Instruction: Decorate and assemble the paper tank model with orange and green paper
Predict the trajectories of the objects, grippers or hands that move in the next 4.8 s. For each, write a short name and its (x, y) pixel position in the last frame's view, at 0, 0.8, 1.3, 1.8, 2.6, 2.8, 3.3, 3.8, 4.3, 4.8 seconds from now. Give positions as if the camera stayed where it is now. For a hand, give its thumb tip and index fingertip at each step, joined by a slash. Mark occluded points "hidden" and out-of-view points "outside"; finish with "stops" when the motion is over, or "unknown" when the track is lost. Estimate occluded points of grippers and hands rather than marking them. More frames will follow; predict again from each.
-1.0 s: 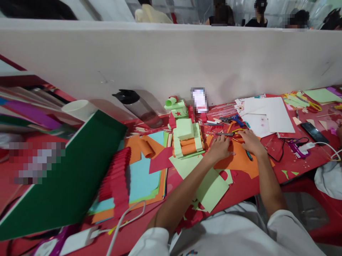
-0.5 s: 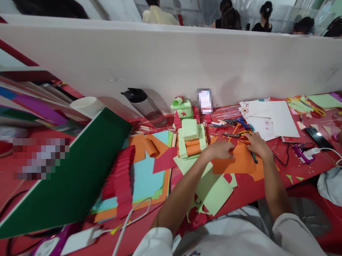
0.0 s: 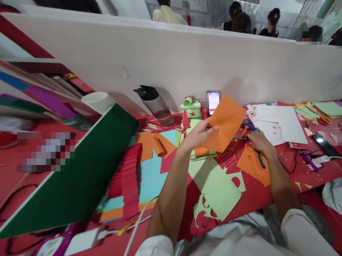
orange paper sheet: (224, 124) (210, 103) (232, 118) (238, 122) (236, 126) (222, 117) (221, 117) (225, 122) stops
scissors with red and yellow handles: (245, 138) (244, 128) (250, 128) (254, 129) (256, 128) (248, 127) (230, 138) stops
left hand: (222, 127)/(223, 126) (206, 113)/(202, 116) (223, 125)/(223, 117) (228, 131)/(235, 121) (227, 132)/(232, 125) (217, 121)/(218, 113) (219, 122)/(217, 113) (220, 126)/(221, 116) stops
right hand: (250, 142)/(243, 135) (245, 129)/(238, 121) unknown

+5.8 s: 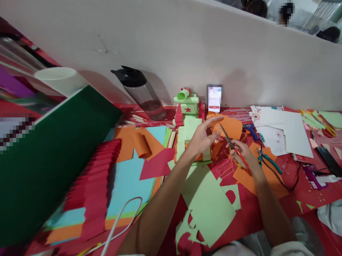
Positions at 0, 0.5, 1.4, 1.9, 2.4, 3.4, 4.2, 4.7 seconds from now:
orange paper sheet: (228, 127) (228, 126) (229, 126) (230, 124) (230, 120) (227, 116) stops
right hand: (226, 150)/(226, 148) (225, 151)/(226, 148) (226, 149)/(225, 147) (230, 147)/(228, 147) (234, 145)/(229, 146) stops

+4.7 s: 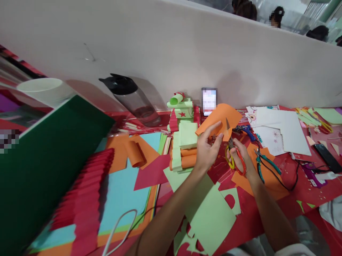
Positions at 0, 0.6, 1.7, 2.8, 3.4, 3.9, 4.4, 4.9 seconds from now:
orange paper sheet: (221, 119) (221, 119) (224, 122) (224, 122) (227, 127) (225, 129) (221, 131) (216, 131)
scissors with red and yellow handles: (230, 143) (231, 143) (232, 143) (232, 143) (231, 143) (230, 144) (229, 146) (231, 151)
left hand: (224, 132)/(222, 124) (223, 132)/(221, 122) (224, 133)/(223, 123) (224, 133)/(224, 124) (220, 130)/(214, 120) (221, 129)/(218, 121) (218, 129)/(211, 118) (210, 125)/(207, 125)
right hand: (229, 147)/(229, 151) (226, 148)/(229, 150) (230, 148)/(225, 144) (229, 147)/(227, 148) (228, 147)/(227, 149) (226, 148)/(228, 152) (225, 152)/(224, 150) (240, 158)/(226, 155)

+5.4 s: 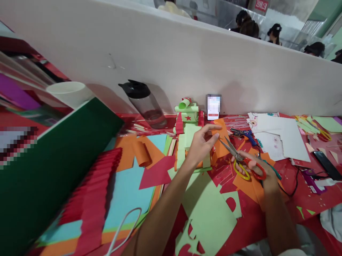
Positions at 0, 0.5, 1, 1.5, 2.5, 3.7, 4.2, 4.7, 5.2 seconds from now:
orange paper sheet: (221, 137) (223, 137) (225, 136) (225, 136) (224, 136) (224, 137) (224, 137) (225, 138) (228, 135)
scissors with red and yellow handles: (238, 157) (235, 155) (232, 152) (232, 153) (231, 151) (232, 152) (232, 152) (232, 150) (232, 149)

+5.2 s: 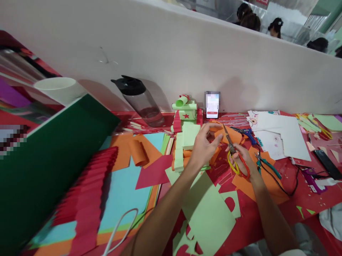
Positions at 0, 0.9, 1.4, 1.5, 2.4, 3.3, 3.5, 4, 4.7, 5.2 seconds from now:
orange paper sheet: (227, 134) (227, 133) (227, 133) (227, 133) (226, 132) (226, 131) (224, 133) (219, 150) (214, 161) (221, 156)
scissors with red and yellow handles: (231, 148) (231, 148) (230, 148) (230, 148) (231, 148) (231, 148) (229, 150) (248, 166) (242, 158) (246, 145)
left hand: (223, 134)/(221, 128) (223, 134)/(224, 125) (223, 134)/(223, 124) (224, 133)/(224, 125) (225, 135)/(225, 125) (222, 131)/(217, 130) (218, 127)/(215, 131) (225, 131)/(219, 134) (223, 137)/(219, 138) (223, 140)/(219, 146)
right hand: (232, 152)/(226, 152) (233, 154)/(226, 152) (230, 150)/(225, 153) (230, 151)/(225, 153) (230, 150)/(226, 153) (230, 152)/(226, 153) (234, 158)/(224, 154) (263, 173)/(241, 169) (247, 173)/(237, 165) (258, 153)/(242, 151)

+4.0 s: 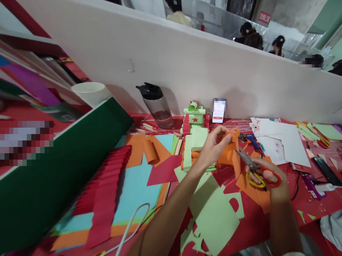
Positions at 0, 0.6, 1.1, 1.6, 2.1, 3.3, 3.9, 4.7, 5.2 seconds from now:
orange paper sheet: (229, 149) (224, 160) (228, 156) (228, 156) (228, 161) (236, 162) (232, 153) stops
scissors with red and yellow handles: (252, 166) (248, 158) (252, 146) (261, 152) (248, 147) (250, 145) (245, 148) (236, 152) (236, 152)
left hand: (234, 134)/(228, 137) (232, 138)/(227, 140) (230, 143)/(226, 147) (233, 140)/(228, 147) (231, 141)/(227, 148) (229, 142)/(228, 139) (228, 138)/(223, 139) stops
right hand: (266, 172)/(246, 170) (253, 170)/(242, 165) (263, 153)/(247, 152) (266, 164)/(254, 154) (237, 158)/(243, 150) (241, 150)/(246, 144) unknown

